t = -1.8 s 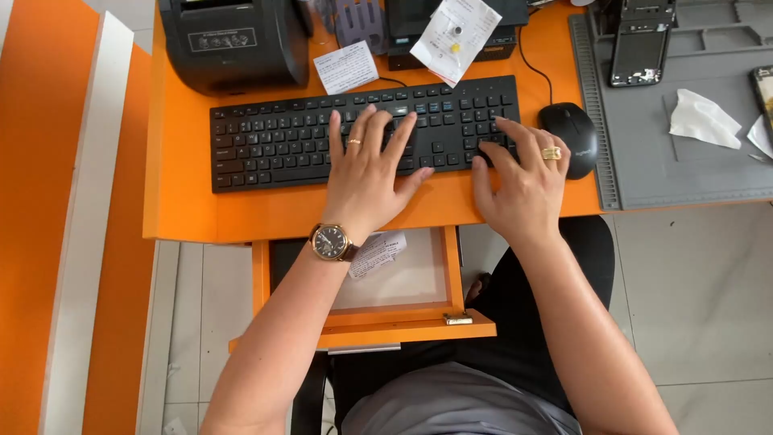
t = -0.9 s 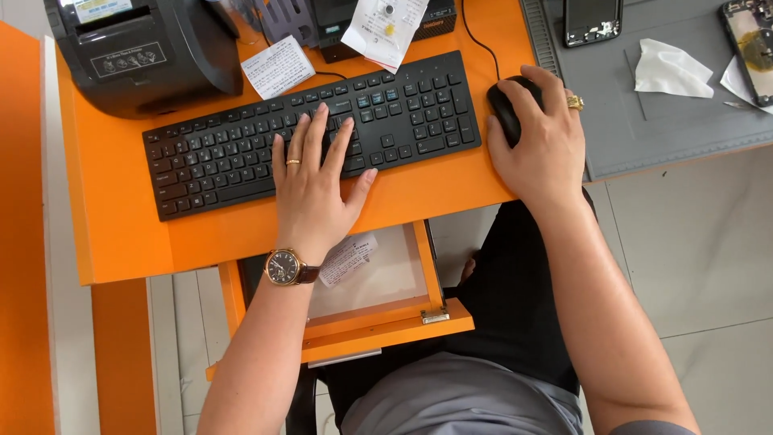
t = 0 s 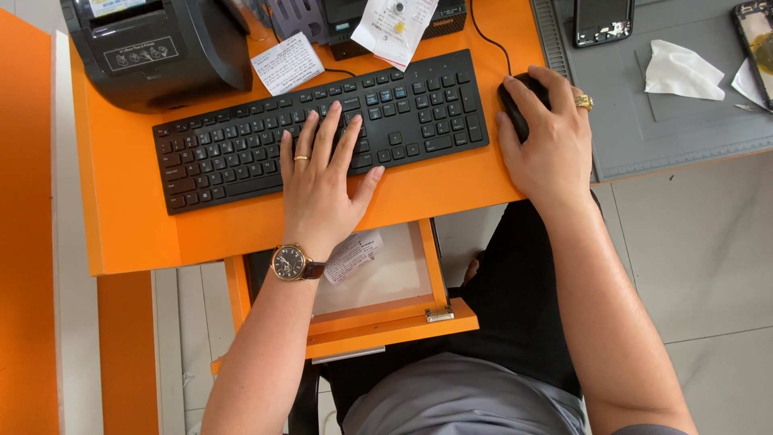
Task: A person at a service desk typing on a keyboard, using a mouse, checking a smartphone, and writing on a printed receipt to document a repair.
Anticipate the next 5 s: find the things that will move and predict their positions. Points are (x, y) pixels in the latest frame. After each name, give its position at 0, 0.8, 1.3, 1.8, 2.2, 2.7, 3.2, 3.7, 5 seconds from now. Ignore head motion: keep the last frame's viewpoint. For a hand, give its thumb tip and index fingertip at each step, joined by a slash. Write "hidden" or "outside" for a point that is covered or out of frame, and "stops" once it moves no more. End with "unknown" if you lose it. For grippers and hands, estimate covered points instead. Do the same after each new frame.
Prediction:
black wired mouse: (528, 108) (527, 108) (527, 106) (523, 110) (526, 109) (522, 112) (524, 112) (522, 114) (507, 113)
right hand: (505, 115)/(507, 83) (504, 115)/(507, 83) (472, 138)/(468, 128) (508, 111)/(523, 77) (504, 115)/(510, 85) (503, 118)/(504, 90) (501, 117)/(504, 85) (502, 124)/(509, 82) (491, 122)/(491, 88)

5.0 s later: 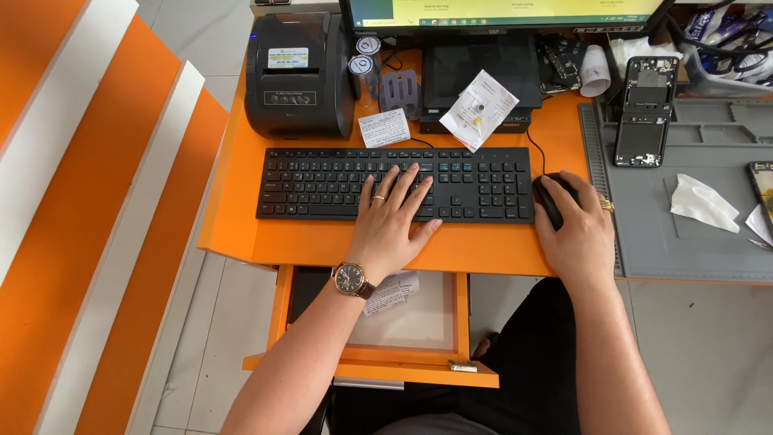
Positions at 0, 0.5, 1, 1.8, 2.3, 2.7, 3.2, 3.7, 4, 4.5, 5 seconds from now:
left hand: (439, 222)/(431, 181) (440, 221)/(432, 180) (439, 222)/(431, 181) (440, 222)/(432, 181) (441, 223)/(433, 181) (440, 223)/(432, 182) (440, 223)/(432, 182) (441, 224)/(433, 182) (442, 224)/(434, 183) (439, 220)/(432, 183) (369, 203)/(388, 188)
right hand: (541, 205)/(545, 179) (540, 206)/(548, 177) (542, 205)/(546, 179) (543, 205)/(550, 180) (542, 207)/(548, 181) (551, 206)/(561, 181) (550, 206)/(564, 176) (546, 209)/(562, 179) (545, 210)/(558, 180) (545, 210)/(558, 182) (542, 209)/(553, 178)

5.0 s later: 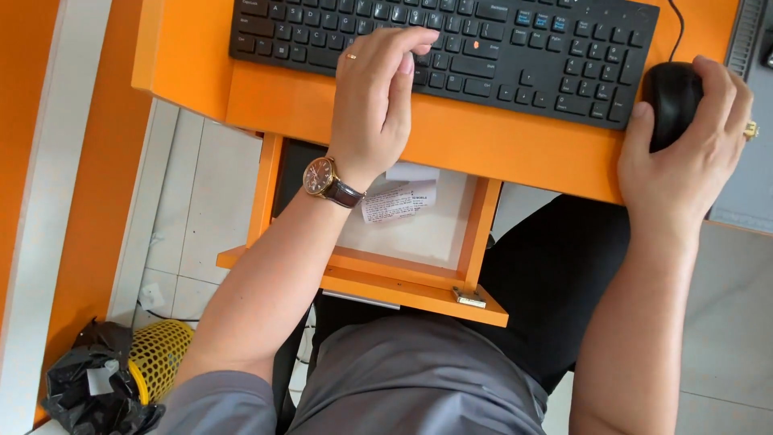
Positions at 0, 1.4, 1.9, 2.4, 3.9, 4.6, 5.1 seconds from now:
black wired mouse: (673, 105) (630, 149) hidden hidden hidden hidden hidden
black smartphone: hidden (401, 184) (397, 214) stops
curled printed receipt: (397, 202) (341, 269) (350, 259) stops
left hand: (402, 61)/(436, 39) (362, 220)/(348, 240) (363, 205)/(361, 217) (360, 205)/(356, 216) (365, 200)/(357, 213) stops
right hand: (645, 113)/(694, 65) (399, 221)/(426, 153) (412, 218)/(412, 172) (429, 216)/(406, 189) (425, 224)/(398, 192) (435, 219)/(403, 198) (426, 223)/(401, 198)

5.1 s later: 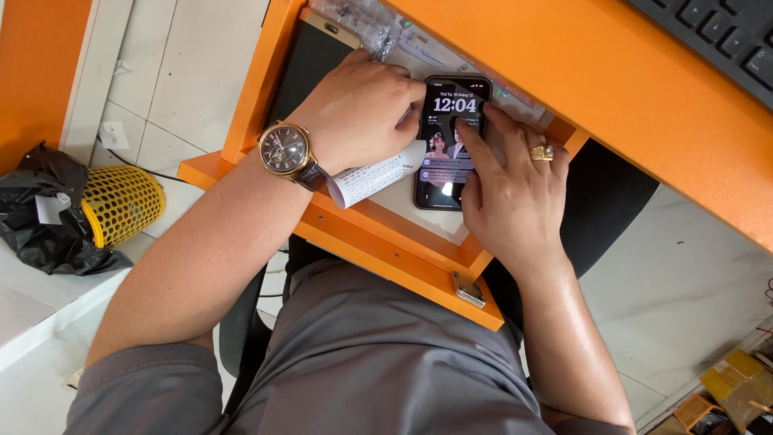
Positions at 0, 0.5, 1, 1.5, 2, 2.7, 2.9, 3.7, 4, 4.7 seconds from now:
right hand: (482, 167)/(465, 125) (490, 167)/(464, 123) (499, 159)/(470, 129) (492, 163)/(465, 130) (485, 164)/(463, 125) (493, 159)/(469, 125) (494, 162)/(469, 125) (494, 161)/(465, 130) (493, 159)/(466, 131) (488, 159)/(467, 130)

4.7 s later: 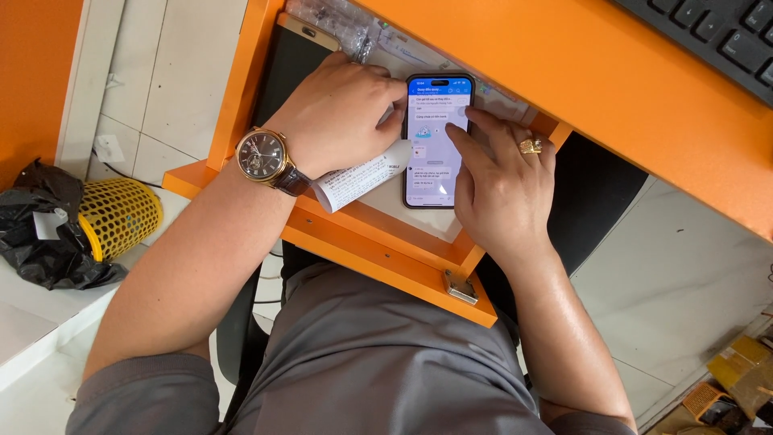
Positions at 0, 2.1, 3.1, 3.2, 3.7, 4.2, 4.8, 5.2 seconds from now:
black smartphone: (438, 141) (440, 160) stops
curled printed receipt: (360, 179) (512, 91) (595, 93) (586, 70) outside outside (529, 106) (544, 77)
second curled printed receipt: hidden outside (581, 219) (598, 213) (573, 276) (595, 282) (512, 301) (586, 321)
left hand: (406, 111)/(393, 120) outside (598, 82)/(603, 35) (600, 55)/(561, 42) outside outside (561, 13)/outside (541, 1)/outside
right hand: (475, 156)/(453, 129) (582, 304)/(639, 223) (658, 179)/(655, 145) (666, 188)/(675, 144) (589, 252)/(576, 198) (650, 228)/(620, 196) (494, 230)/(520, 265) (628, 242)/(589, 211)

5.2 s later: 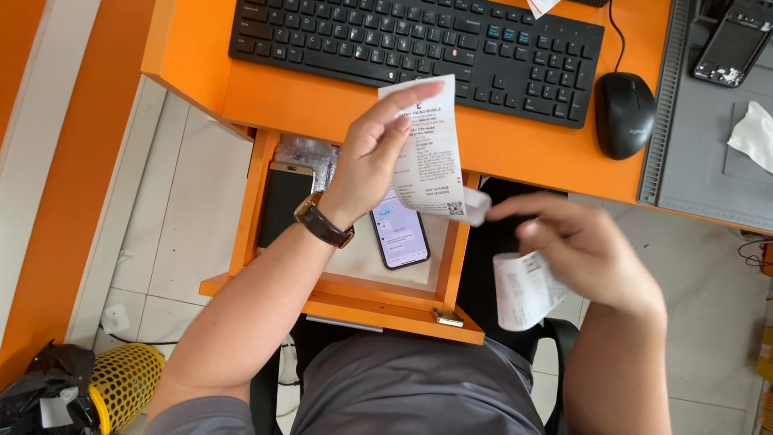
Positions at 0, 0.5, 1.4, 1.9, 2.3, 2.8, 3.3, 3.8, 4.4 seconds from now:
curled printed receipt: (426, 147) (465, 198) (412, 103) (433, 148) (431, 148) (464, 183) (455, 204) (433, 160) (375, 118)
second curled printed receipt: (527, 289) (499, 171) (452, 149) (476, 165) (466, 169) (467, 175) (455, 202) (433, 157) (375, 116)
creased printed receipt: outside outside outside outside outside outside hidden hidden (485, 101)
left hand: (408, 116)/(436, 89) (447, 197)/(498, 175) (433, 135)/(433, 93) (452, 183)/(432, 91) (446, 171)/(439, 99) (456, 183)/(439, 88) (464, 189)/(489, 178) (446, 151)/(478, 152) (372, 103)/(407, 81)
right hand: (523, 225)/(495, 216) (597, 121)/(566, 118) (462, 190)/(482, 142) (501, 175)/(498, 167) (495, 174)/(493, 161) (490, 163)/(496, 168) (484, 158)/(500, 165) outside/(525, 15) (497, 27)/(493, 39)

